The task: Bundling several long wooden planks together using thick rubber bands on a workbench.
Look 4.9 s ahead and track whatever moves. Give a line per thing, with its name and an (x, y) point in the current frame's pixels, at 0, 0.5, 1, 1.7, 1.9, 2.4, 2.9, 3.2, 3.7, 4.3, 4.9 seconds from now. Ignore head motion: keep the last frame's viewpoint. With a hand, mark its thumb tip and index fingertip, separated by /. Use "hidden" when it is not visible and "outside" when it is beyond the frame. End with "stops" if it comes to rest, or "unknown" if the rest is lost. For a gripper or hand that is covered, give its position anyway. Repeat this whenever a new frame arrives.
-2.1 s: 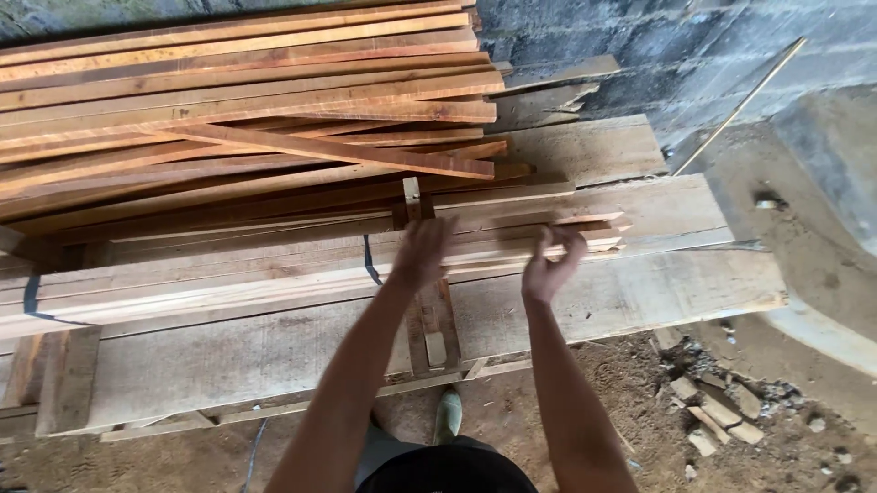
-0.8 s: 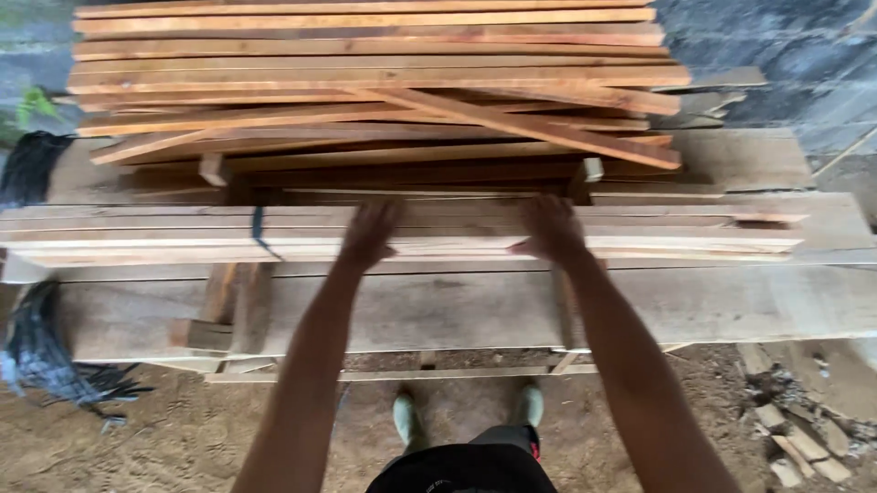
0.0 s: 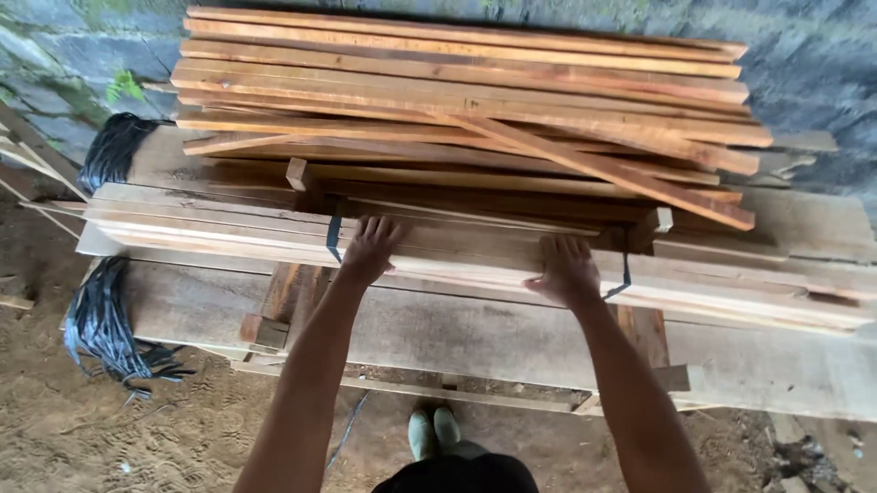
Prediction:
bundle of pale wooden planks tied with black rubber bands: (474, 257) (479, 256) (483, 264) (431, 261) (427, 263) (422, 259) (400, 254) (434, 253) (459, 262) (447, 263) (433, 263)
left hand: (393, 267)/(405, 221) (394, 269)/(404, 221) (277, 266)/(281, 213) (231, 259)/(219, 206) (227, 259)/(217, 208) (223, 256)/(212, 209) (125, 204)/(138, 194) (126, 215)/(156, 211) (145, 212)/(167, 204) (137, 211)/(161, 209) (150, 206)/(158, 203)
right hand: (528, 284)/(545, 239) (509, 286)/(533, 242) (364, 274)/(385, 232) (318, 270)/(350, 223) (315, 272)/(349, 226) (256, 263)/(285, 214) (223, 255)/(254, 207) (205, 253)/(233, 204) (185, 252)/(217, 205) (184, 252)/(215, 208) (195, 252)/(210, 208)

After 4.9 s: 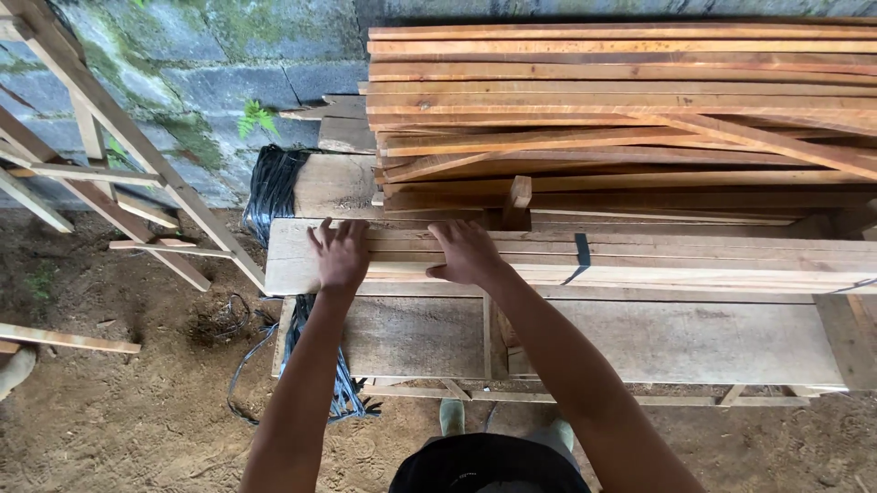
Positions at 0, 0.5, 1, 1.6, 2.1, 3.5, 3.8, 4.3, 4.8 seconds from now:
bundle of pale wooden planks tied with black rubber bands: (721, 264) (729, 269) (736, 266) (749, 257) (750, 257) (729, 257) (732, 257) (728, 255) (730, 272)
left hand: (363, 233)/(362, 229) (489, 258)/(454, 226) (616, 282)/(589, 230) (633, 272)/(590, 225) (628, 274)/(591, 224) (675, 282)/(641, 235) (674, 281)/(638, 234) (676, 278)/(636, 231) (675, 298)/(640, 249)
right hand: (426, 276)/(435, 229) (524, 283)/(540, 240) (678, 286)/(697, 246) (680, 275)/(705, 231) (682, 275)/(708, 231) (799, 283)/(820, 243) (799, 281)/(824, 247) (795, 281)/(825, 244) (799, 301)/(829, 270)

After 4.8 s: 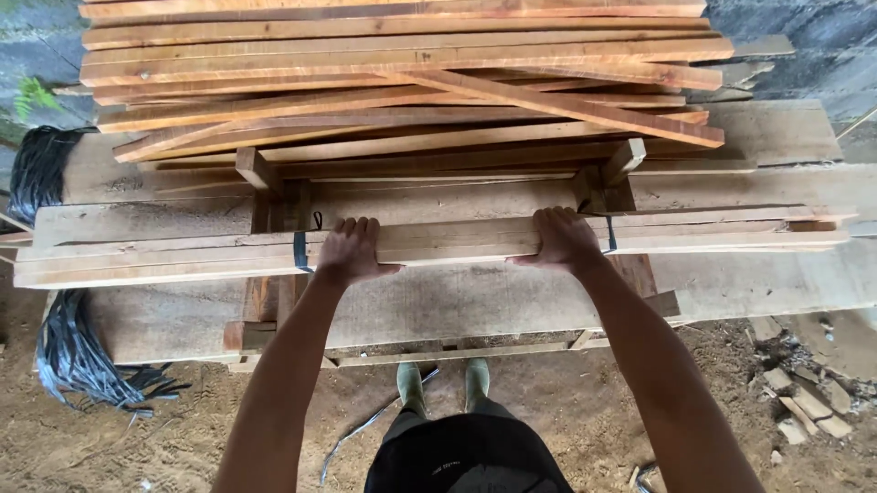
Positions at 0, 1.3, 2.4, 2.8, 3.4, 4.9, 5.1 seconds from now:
bundle of pale wooden planks tied with black rubber bands: (452, 241) (450, 233) (438, 211) (441, 219) (444, 212) (446, 239) (442, 231)
left hand: (400, 273)/(371, 225) (400, 244)/(377, 212) (429, 199)/(424, 174) (424, 209)/(420, 184) (401, 218)/(394, 187) (359, 271)/(381, 223) (375, 256)/(377, 206)
right hand: (513, 264)/(544, 230) (510, 233)/(538, 213) (430, 196)/(440, 170) (451, 202)/(456, 179) (497, 202)/(503, 172) (538, 262)/(521, 217) (517, 246)/(522, 203)

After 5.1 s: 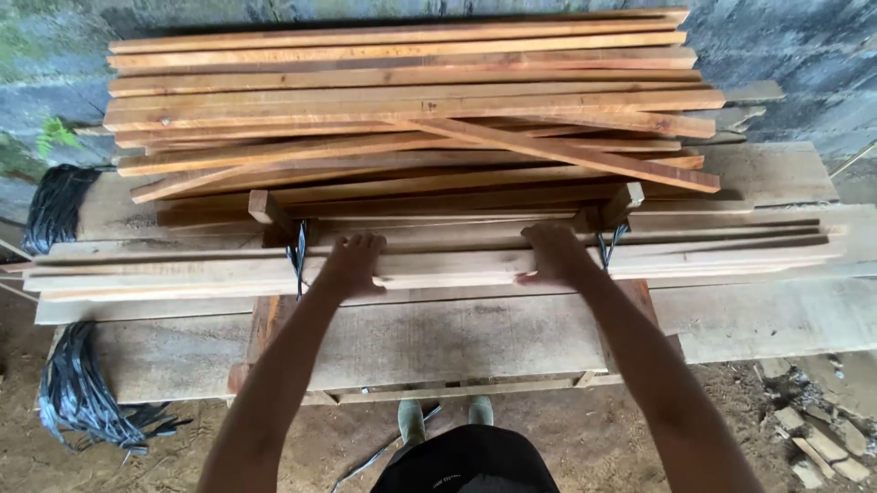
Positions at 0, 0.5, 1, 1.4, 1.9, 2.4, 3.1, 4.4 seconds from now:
left hand: (380, 290)/(382, 241) (404, 284)/(377, 246) (424, 285)/(406, 240) (418, 283)/(408, 232) (403, 292)/(379, 246) (403, 295)/(378, 267) (386, 250)/(375, 220) (425, 291)/(401, 261)
right hand: (521, 281)/(525, 238) (513, 279)/(543, 239) (475, 281)/(499, 248) (484, 279)/(506, 230) (504, 288)/(532, 248) (505, 286)/(529, 258) (503, 247)/(530, 210) (503, 263)/(522, 225)

